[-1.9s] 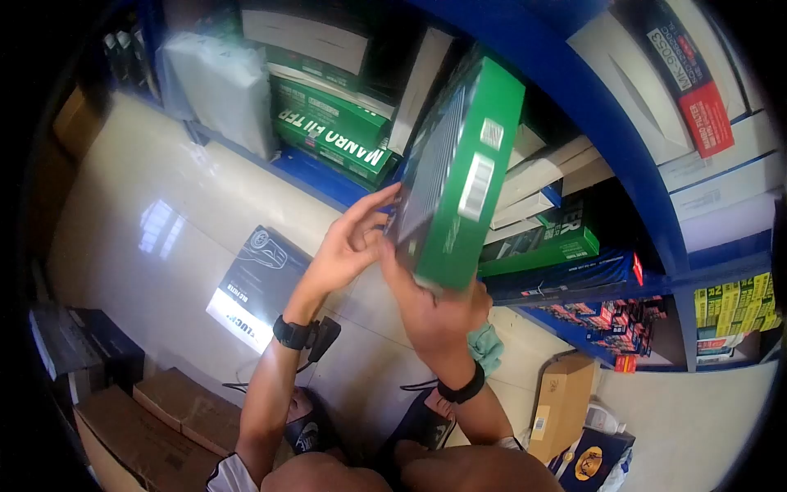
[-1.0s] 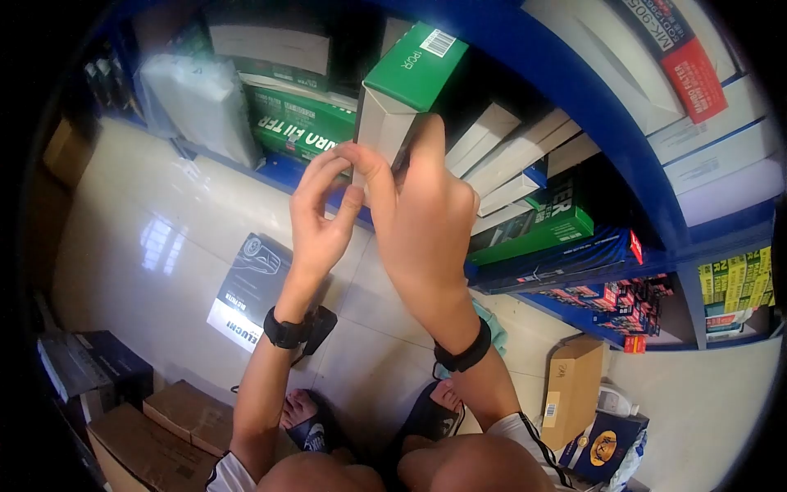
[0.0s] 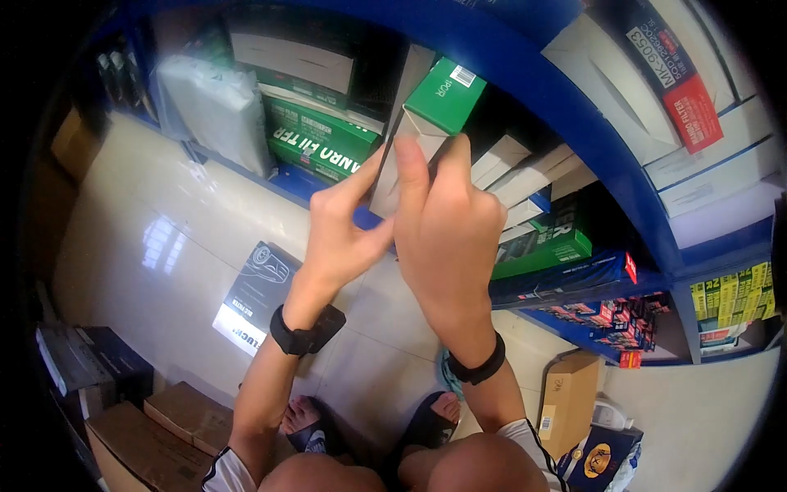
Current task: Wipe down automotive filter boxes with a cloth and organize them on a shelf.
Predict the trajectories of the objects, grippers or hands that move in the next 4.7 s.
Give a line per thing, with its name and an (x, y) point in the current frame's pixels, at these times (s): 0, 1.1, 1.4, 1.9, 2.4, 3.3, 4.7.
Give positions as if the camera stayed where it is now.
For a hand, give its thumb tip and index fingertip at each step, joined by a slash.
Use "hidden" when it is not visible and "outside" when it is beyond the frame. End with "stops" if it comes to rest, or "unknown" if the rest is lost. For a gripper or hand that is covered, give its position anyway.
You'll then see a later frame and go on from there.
large green filter box: (428, 125) (416, 149) (416, 149) (416, 149) (416, 149) (416, 149) (417, 134)
navy DLC filter box: (256, 295) (256, 295) (278, 308) (297, 312) (332, 310) (402, 322) (430, 304)
left hand: (400, 198)/(391, 140) (336, 232)/(315, 196) (257, 252)/(240, 244) (270, 270)/(261, 276) (305, 287)/(292, 276) (344, 324)/(343, 283) (421, 181)/(386, 145)
right hand: (398, 143)/(431, 151) (367, 229)/(383, 239) (324, 303)/(337, 283) (332, 316)/(349, 277) (369, 302)/(381, 274) (436, 347)/(458, 311) (464, 336)/(496, 311)

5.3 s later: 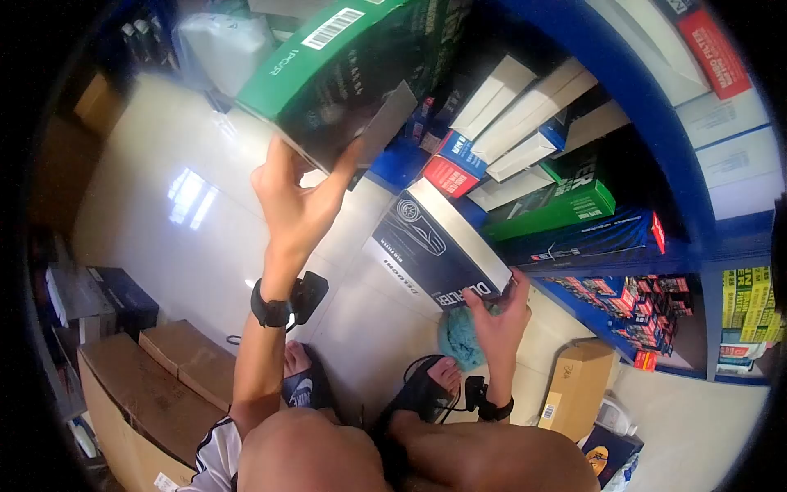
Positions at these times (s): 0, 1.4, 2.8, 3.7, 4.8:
large green filter box: (350, 84) (351, 115) (291, 154) (226, 174) (234, 178)
navy DLC filter box: (437, 252) (404, 218) (399, 202) (381, 207) (375, 223)
left hand: (350, 145)/(326, 116) (360, 190)/(330, 174) (287, 238)/(251, 227) (233, 216)/(215, 213) (213, 235)/(194, 235)
right hand: (464, 286)/(505, 265) (401, 263)/(441, 254) (396, 233)/(443, 222) (387, 250)/(429, 235) (382, 261)/(422, 244)

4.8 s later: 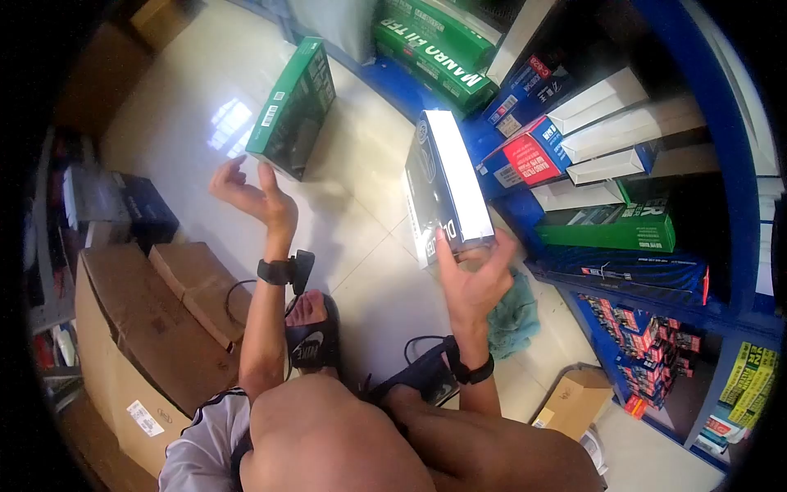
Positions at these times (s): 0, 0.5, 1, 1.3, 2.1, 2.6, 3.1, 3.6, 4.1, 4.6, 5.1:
navy DLC filter box: (445, 187) (456, 191) (464, 189) (464, 178) (563, 150) (577, 136) (551, 128) (571, 134) (564, 136) (567, 106) (558, 80)
left hand: (264, 155)/(243, 152) (441, 170)/(441, 135) (470, 203)/(477, 156) (441, 148)/(404, 88) (481, 146)/(495, 74) (509, 107)/(525, 60) (494, 112)/(499, 79) (516, 91)/(525, 63) (516, 87)/(530, 55) (501, 65)/(522, 51) (505, 56)/(524, 42)
right hand: (442, 229)/(488, 223) (452, 232)/(502, 224) (457, 234)/(509, 220) (451, 247)/(513, 237) (464, 219)/(563, 264) (455, 190)/(554, 201) (435, 205)/(532, 187) (475, 179)/(525, 163) (450, 175)/(520, 153) (448, 153)/(490, 137) (461, 119)/(507, 121)

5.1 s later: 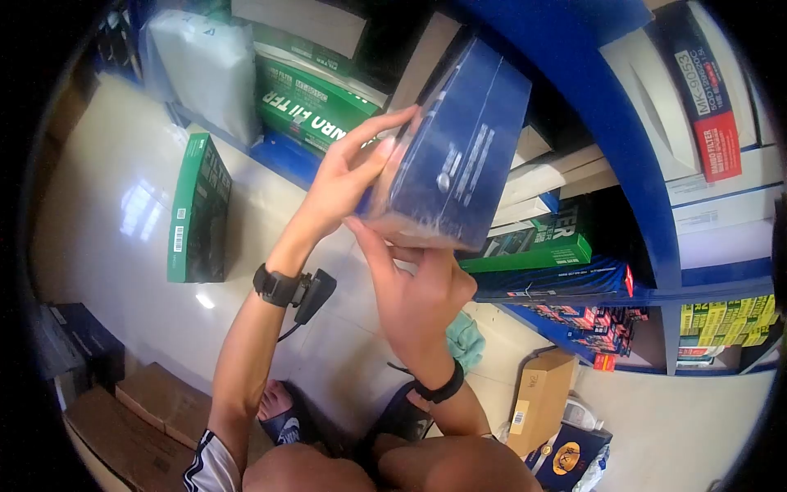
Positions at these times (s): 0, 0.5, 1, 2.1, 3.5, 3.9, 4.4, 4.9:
large green filter box: (200, 209) (200, 209) (200, 209) (200, 209) (241, 218) (315, 263) (328, 246) (324, 154)
navy DLC filter box: (453, 148) (464, 107) (461, 79) (467, 76) stops
left hand: (396, 140)/(413, 112) (386, 156)/(394, 126) (405, 112)/(415, 89) (393, 171)/(416, 129) (213, 231)/(200, 199) (276, 281)/(282, 236) (276, 236)/(263, 172) (284, 165)/(248, 125)
right hand: (364, 221)/(408, 213) (404, 130)/(449, 137) (438, 139)/(458, 125) (447, 202)/(449, 172) (421, 247)/(414, 223) (390, 270)/(406, 234) (390, 290)/(411, 257) (373, 226)/(407, 196)

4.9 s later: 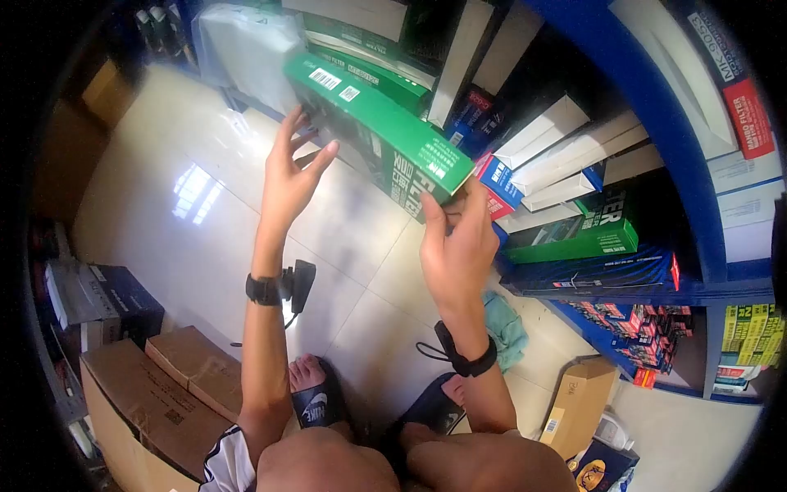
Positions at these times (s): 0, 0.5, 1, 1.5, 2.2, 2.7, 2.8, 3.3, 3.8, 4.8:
large green filter box: (375, 133) (377, 135) (384, 136) (396, 137) (404, 141) (403, 142) (403, 143) (405, 143) (406, 144) (390, 138)
left hand: (336, 139)/(302, 103) (345, 128)/(315, 102) (347, 127)/(318, 101) (352, 125)/(334, 112) (352, 127)/(333, 111) (343, 112)/(329, 94) (341, 110)/(327, 93) (352, 114)/(339, 99) (348, 117)/(331, 103) (323, 105)/(311, 96)
right hand: (418, 196)/(453, 169) (432, 176)/(457, 154) (439, 183)/(467, 139) (460, 175)/(455, 143) (461, 201)/(460, 171) (470, 212)/(467, 194) (468, 214)/(467, 195) (466, 215)/(467, 199) (462, 220)/(464, 204) (430, 171)/(425, 150)

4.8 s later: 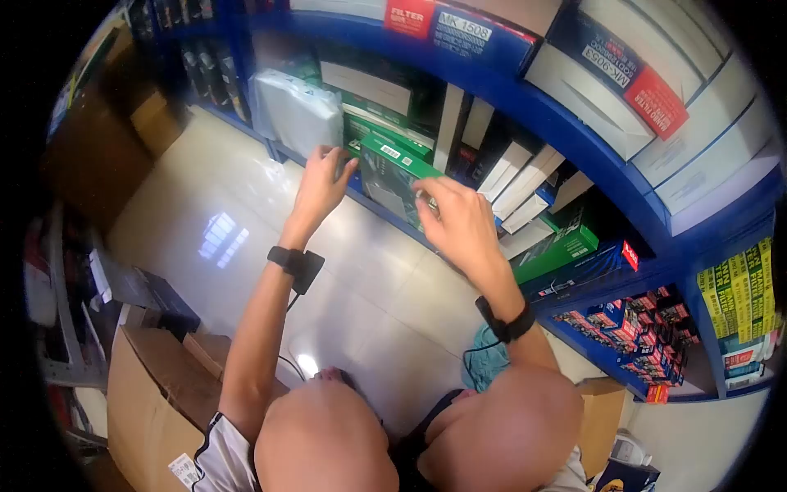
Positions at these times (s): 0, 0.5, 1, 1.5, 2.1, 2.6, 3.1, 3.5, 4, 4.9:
green cabin filter box MT-4003C: (366, 89) (366, 89) (369, 89) (363, 83) (353, 99) (344, 200) (349, 256) (355, 265) (391, 301) (383, 305)
teal cloth: (484, 359) (484, 359) (484, 359) (484, 359) (484, 359) (484, 359) (484, 359) (485, 353) (486, 349) (426, 285)
left hand: (355, 158)/(346, 152) (341, 102)/(335, 97) (318, 62)/(318, 53) (309, 62)/(310, 54) (282, 108)/(289, 108) (285, 208)/(291, 194) (299, 271)/(300, 255) (304, 275)/(307, 265) (355, 311)/(350, 289) (369, 323)/(354, 293)
right hand: (424, 198)/(421, 185) (398, 137)/(413, 92) (401, 101)/(414, 101) (397, 107)/(412, 78) (434, 89)/(415, 116) (411, 239)/(408, 225) (434, 287)/(434, 276) (489, 356)/(503, 331) (496, 351)/(506, 322) (436, 297)/(428, 270)

